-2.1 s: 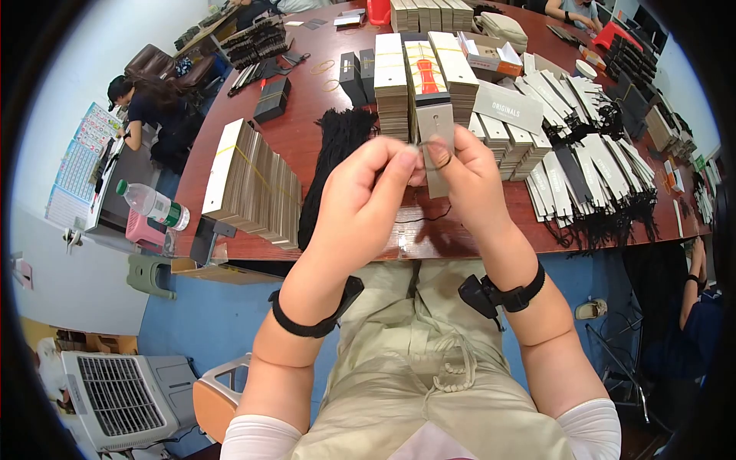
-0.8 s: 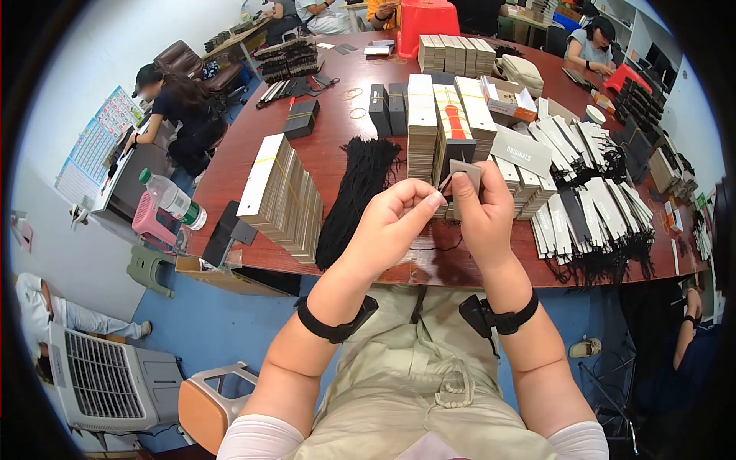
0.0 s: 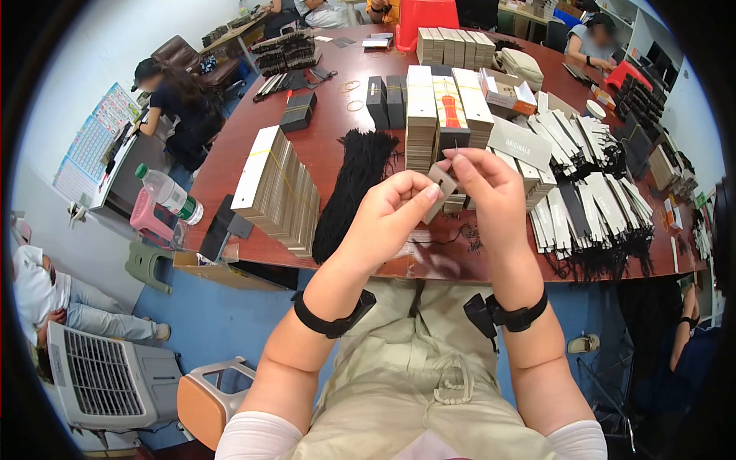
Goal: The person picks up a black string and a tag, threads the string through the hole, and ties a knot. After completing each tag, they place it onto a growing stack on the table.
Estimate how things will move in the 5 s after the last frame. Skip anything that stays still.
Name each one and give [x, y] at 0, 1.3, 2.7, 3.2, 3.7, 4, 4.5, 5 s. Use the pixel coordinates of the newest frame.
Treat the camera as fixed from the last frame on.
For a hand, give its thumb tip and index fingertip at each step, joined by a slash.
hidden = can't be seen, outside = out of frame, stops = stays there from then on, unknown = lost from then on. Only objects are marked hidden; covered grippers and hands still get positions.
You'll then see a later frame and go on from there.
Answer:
grey paper hang tag: [438, 191] [461, 223] [423, 257] [415, 255] [429, 261] [434, 260] [587, 223] hidden
black string: [444, 175] [439, 225] [432, 247] [447, 242] [446, 259] [445, 255] [597, 264] hidden
left hand: [435, 188]/[441, 194] [408, 231]/[408, 224] [427, 275]/[428, 240] [420, 271]/[420, 234] [421, 268]/[435, 236] [423, 270]/[440, 241] [401, 239]/[397, 228] [433, 248]/[433, 242]
right hand: [455, 164]/[448, 168] [496, 203]/[469, 187] [452, 241]/[448, 234] [471, 223]/[464, 216] [459, 265]/[479, 281] [453, 254]/[460, 265] [600, 242]/[594, 246] [467, 237]/[454, 249]

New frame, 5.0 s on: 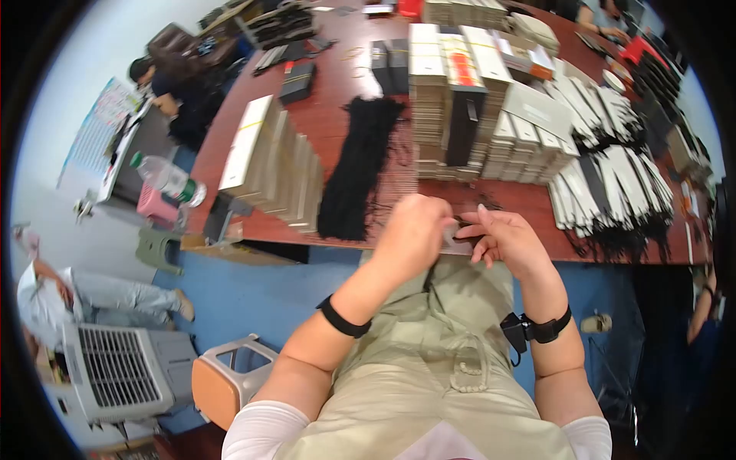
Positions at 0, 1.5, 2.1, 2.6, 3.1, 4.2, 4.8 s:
black string: [455, 222] [410, 232] [447, 222] [449, 213] stops
small black safety pin: hidden hidden hidden hidden [491, 221] [460, 217] [460, 215]
left hand: [445, 222]/[445, 216] [379, 196]/[398, 212] [437, 228]/[447, 228] [443, 225]/[447, 223] [448, 224]/[449, 224] [439, 220]/[444, 222] [438, 220]/[443, 222]
right hand: [483, 210]/[469, 223] [484, 216]/[468, 214] [458, 223]/[449, 217] [459, 213]/[453, 207] [493, 226]/[503, 224] [466, 218]/[475, 212] [471, 211]/[475, 207]

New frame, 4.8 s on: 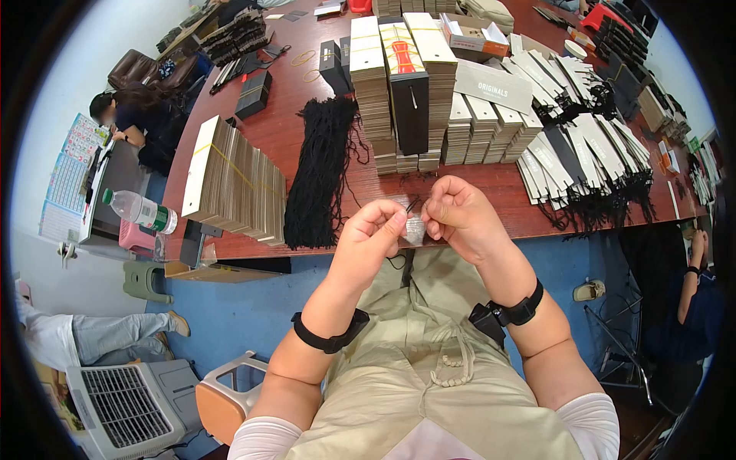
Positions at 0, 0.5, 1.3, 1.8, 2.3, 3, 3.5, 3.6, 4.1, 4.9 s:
black string: [412, 208] [411, 208] [412, 207] [413, 208] [412, 211] [407, 229] [421, 211] [420, 208] [422, 209] [435, 206]
left hand: [398, 216]/[405, 216] [398, 216]/[405, 216] [401, 217]/[406, 219] [402, 217]/[404, 218] [402, 218]/[406, 219] [410, 236]/[407, 230] [407, 224]/[405, 218] [407, 222]/[403, 216] [400, 227]/[403, 216] [395, 211]/[398, 210]
right hand: [431, 201]/[436, 196] [427, 204]/[434, 198] [427, 199]/[434, 194] [425, 201]/[433, 197] [417, 213]/[414, 205] [405, 250]/[406, 241] [417, 224]/[420, 221] [417, 221]/[421, 217] [425, 215]/[436, 212] [424, 226]/[437, 226]

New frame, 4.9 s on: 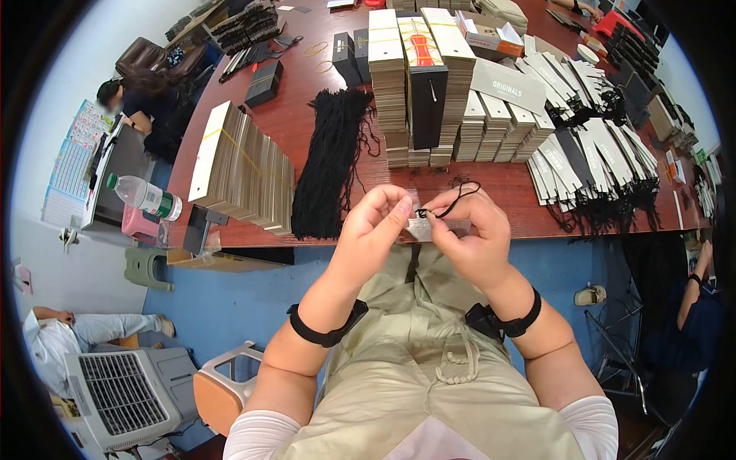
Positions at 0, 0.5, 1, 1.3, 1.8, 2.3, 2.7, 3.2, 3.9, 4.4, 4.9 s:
black string: [449, 201] [423, 197] [418, 211] [420, 213] [418, 219] [421, 221] [421, 220] [425, 223] [424, 194] [378, 185] [388, 138]
grey paper hang tag: hidden hidden hidden hidden hidden hidden hidden hidden hidden [500, 71] [447, 132]
left hand: [408, 204]/[411, 203] [394, 196]/[403, 202] [401, 204]/[407, 209] [407, 204]/[411, 212] [409, 211]/[412, 221] [403, 216]/[407, 231] [410, 218]/[417, 231] [403, 246]/[396, 252] [415, 187]/[421, 206] [378, 158]/[386, 168] [385, 131]/[394, 131]
right hand: [436, 221]/[449, 220] [450, 197]/[457, 194] [428, 219]/[427, 217] [428, 216]/[425, 216] [427, 223]/[426, 218] [433, 225]/[431, 223] [433, 225]/[430, 221] [452, 216]/[450, 212] [489, 132]/[493, 130] [518, 94]/[515, 80] [453, 142]/[461, 134]

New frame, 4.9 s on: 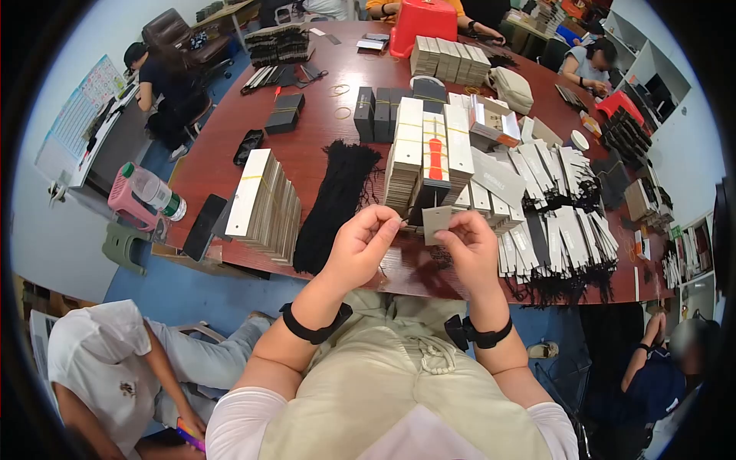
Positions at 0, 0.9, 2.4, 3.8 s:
black string: [397, 228] [419, 215] [422, 235] [407, 255]
grey paper hang tag: [438, 224] [440, 209] [420, 240] [400, 260]
left hand: [396, 223]/[402, 223] [409, 217]/[409, 223] [389, 244]/[393, 241] [400, 274]/[406, 241]
right hand: [440, 233]/[448, 227] [438, 213]/[455, 207] [464, 223]/[456, 225] [417, 259]/[418, 249]

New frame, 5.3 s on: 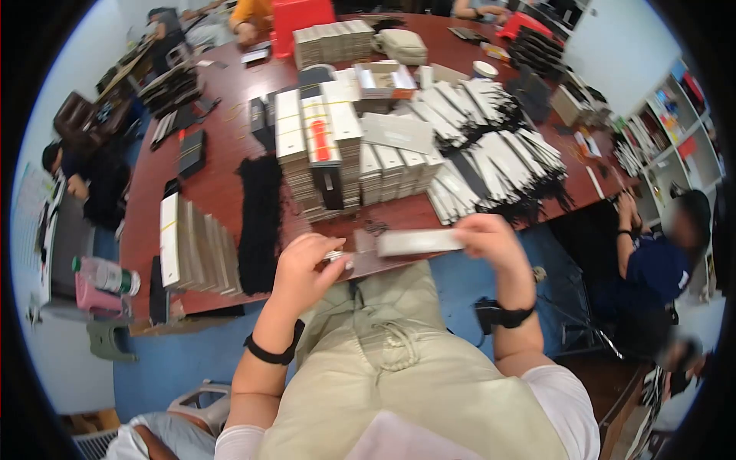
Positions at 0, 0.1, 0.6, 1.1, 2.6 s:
black string: [469, 238] [507, 223] hidden hidden hidden
grey paper hang tag: [420, 242] [473, 201] hidden hidden hidden
left hand: [347, 262]/[342, 240] [323, 243]/[308, 241] [335, 207]/[284, 157] [258, 103]/[287, 112] [275, 114]/[305, 123]
right hand: [456, 233]/[458, 237] [499, 214]/[497, 219] [367, 199]/[369, 145] [326, 215]/[367, 135] [323, 208]/[329, 138]

